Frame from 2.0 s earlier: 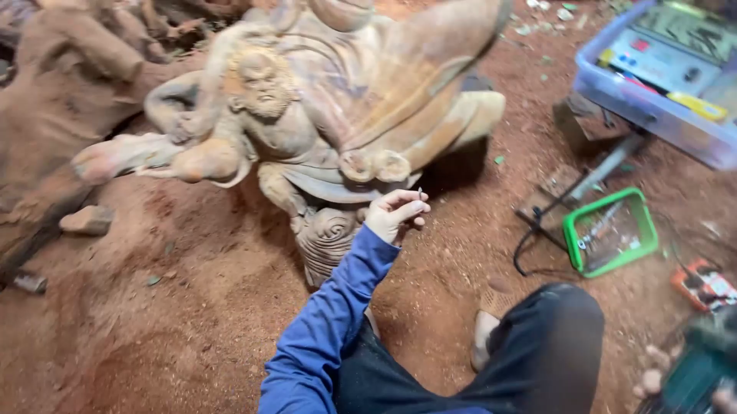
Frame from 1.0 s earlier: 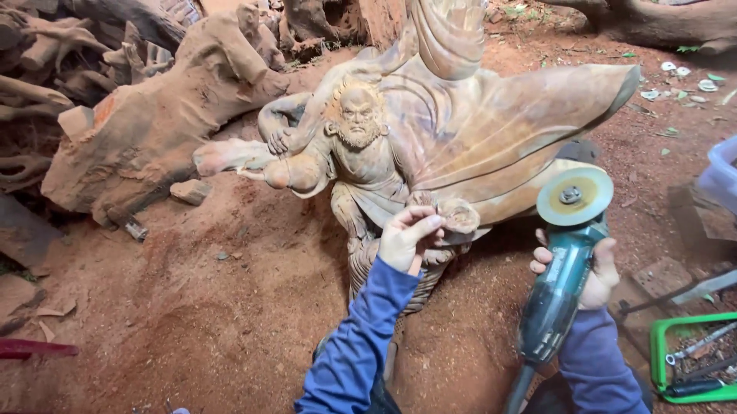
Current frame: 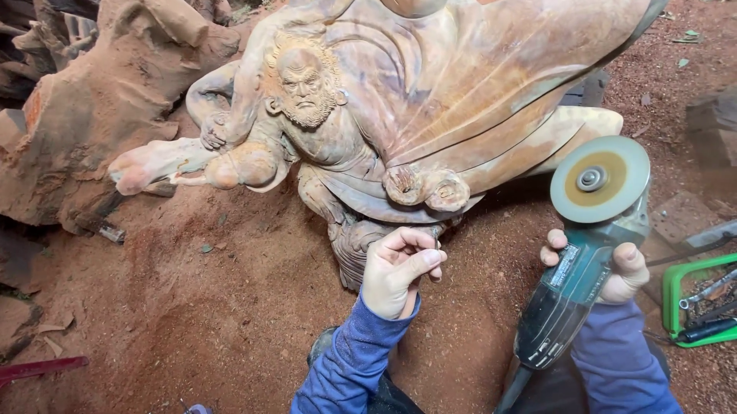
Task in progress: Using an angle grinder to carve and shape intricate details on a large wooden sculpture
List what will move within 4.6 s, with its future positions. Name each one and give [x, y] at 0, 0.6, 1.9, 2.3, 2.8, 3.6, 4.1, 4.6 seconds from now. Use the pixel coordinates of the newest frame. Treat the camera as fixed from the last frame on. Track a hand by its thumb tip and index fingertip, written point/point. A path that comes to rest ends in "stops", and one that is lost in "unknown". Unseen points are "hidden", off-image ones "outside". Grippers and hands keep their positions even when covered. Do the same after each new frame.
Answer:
green angle grinder: [578, 262] [577, 254] [515, 240] [515, 242] [522, 239] stops
small metal carving bit: [439, 245] [444, 233] [449, 237] stops
left hand: [440, 255]/[431, 248] [445, 244]/[435, 239] [448, 243]/[443, 240] [453, 243]/[450, 239] stops
right hand: [624, 249]/[592, 202] [589, 253]/[616, 188] [488, 278]/[546, 229] [487, 279]/[545, 232] [492, 277]/[556, 227] stops

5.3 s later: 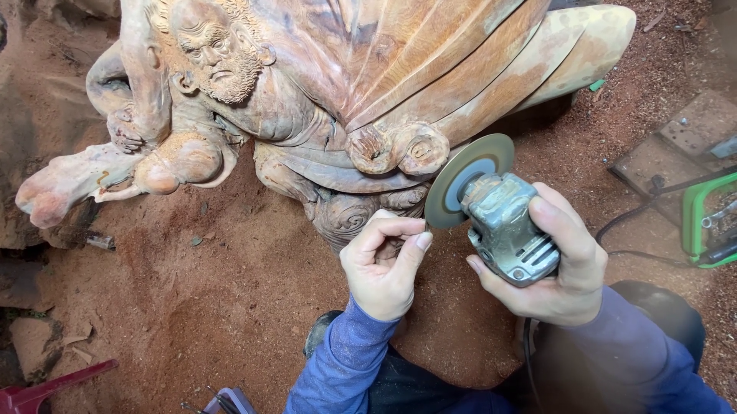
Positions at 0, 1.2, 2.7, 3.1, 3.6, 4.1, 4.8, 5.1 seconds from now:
green angle grinder: [502, 220] [510, 217] [507, 218] [507, 217] [519, 210] [509, 213] [496, 220] [506, 216]
right hand: [475, 262]/[541, 205] [479, 262]/[552, 202] [476, 260]/[546, 203] [476, 260]/[545, 203] [485, 258]/[563, 193] [479, 257]/[549, 198] [471, 260]/[531, 206] [476, 259]/[544, 201]

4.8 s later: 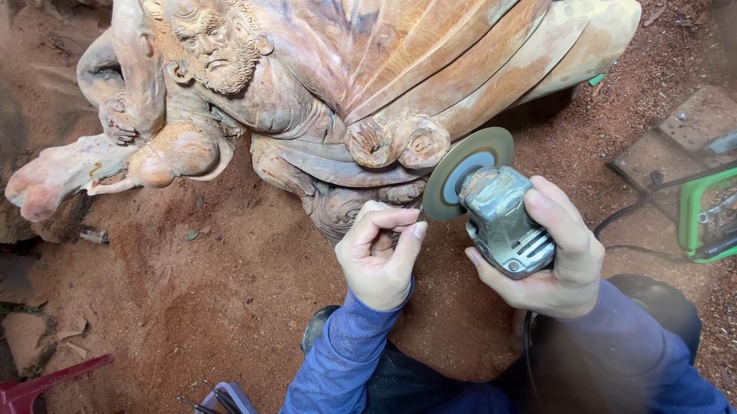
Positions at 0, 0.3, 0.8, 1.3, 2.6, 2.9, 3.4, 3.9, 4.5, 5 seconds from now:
right hand: [473, 254]/[536, 200] [479, 253]/[549, 194] [481, 254]/[552, 191] [482, 255]/[555, 191] [474, 251]/[542, 194] [473, 252]/[539, 197] [477, 252]/[545, 192] stops

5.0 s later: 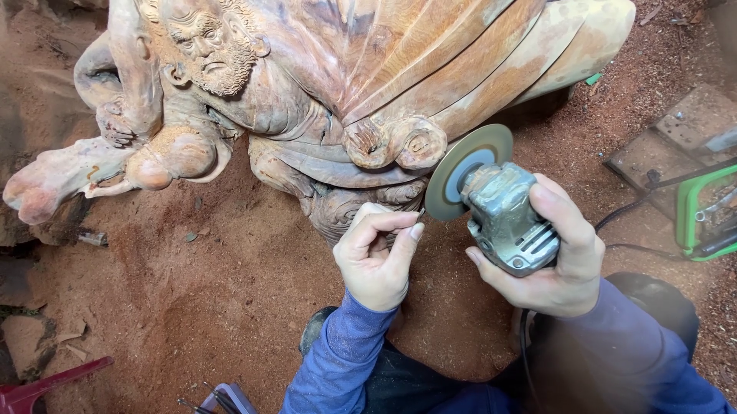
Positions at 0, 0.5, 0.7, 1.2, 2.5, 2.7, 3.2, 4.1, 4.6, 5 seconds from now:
green angle grinder: [503, 210] [504, 209] [498, 213] [499, 210] [511, 204] [517, 202] [516, 202] [506, 206] [493, 213] [497, 210]
right hand: [473, 254]/[541, 194] [472, 251]/[539, 193] [470, 253]/[533, 196] [471, 252]/[535, 194] [479, 252]/[552, 184] [484, 248]/[559, 182] [482, 249]/[558, 183] [477, 249]/[544, 189] [469, 253]/[528, 197] [470, 253]/[532, 195]

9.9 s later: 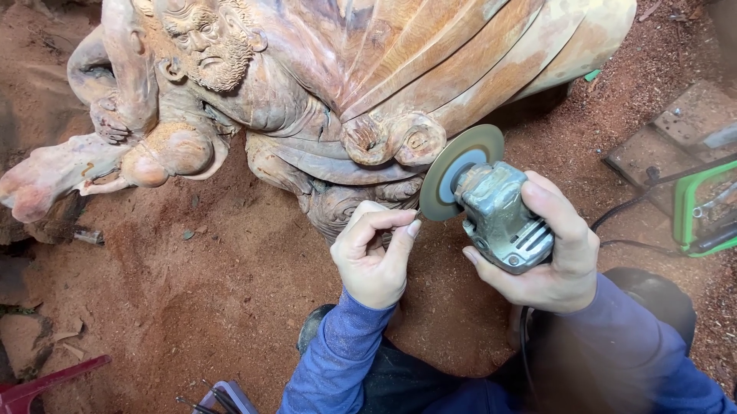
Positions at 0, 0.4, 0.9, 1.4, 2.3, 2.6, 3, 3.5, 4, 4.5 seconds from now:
green angle grinder: [496, 209] [499, 208] [492, 211] [495, 211] outside outside outside outside outside outside
small metal carving bit: [417, 213] [415, 211] [415, 213] [417, 214] [656, 214] hidden hidden hidden outside [550, 231]
left hand: [413, 219]/[412, 216] [413, 217]/[409, 216] [412, 219]/[410, 216] [414, 220]/[412, 217] [619, 204]/[666, 192] outside outside outside outside [553, 256]/[542, 242]
right hand: [471, 253]/[535, 190] [472, 250]/[534, 193] [468, 251]/[529, 194] [471, 252]/[532, 193] outside outside outside outside outside outside

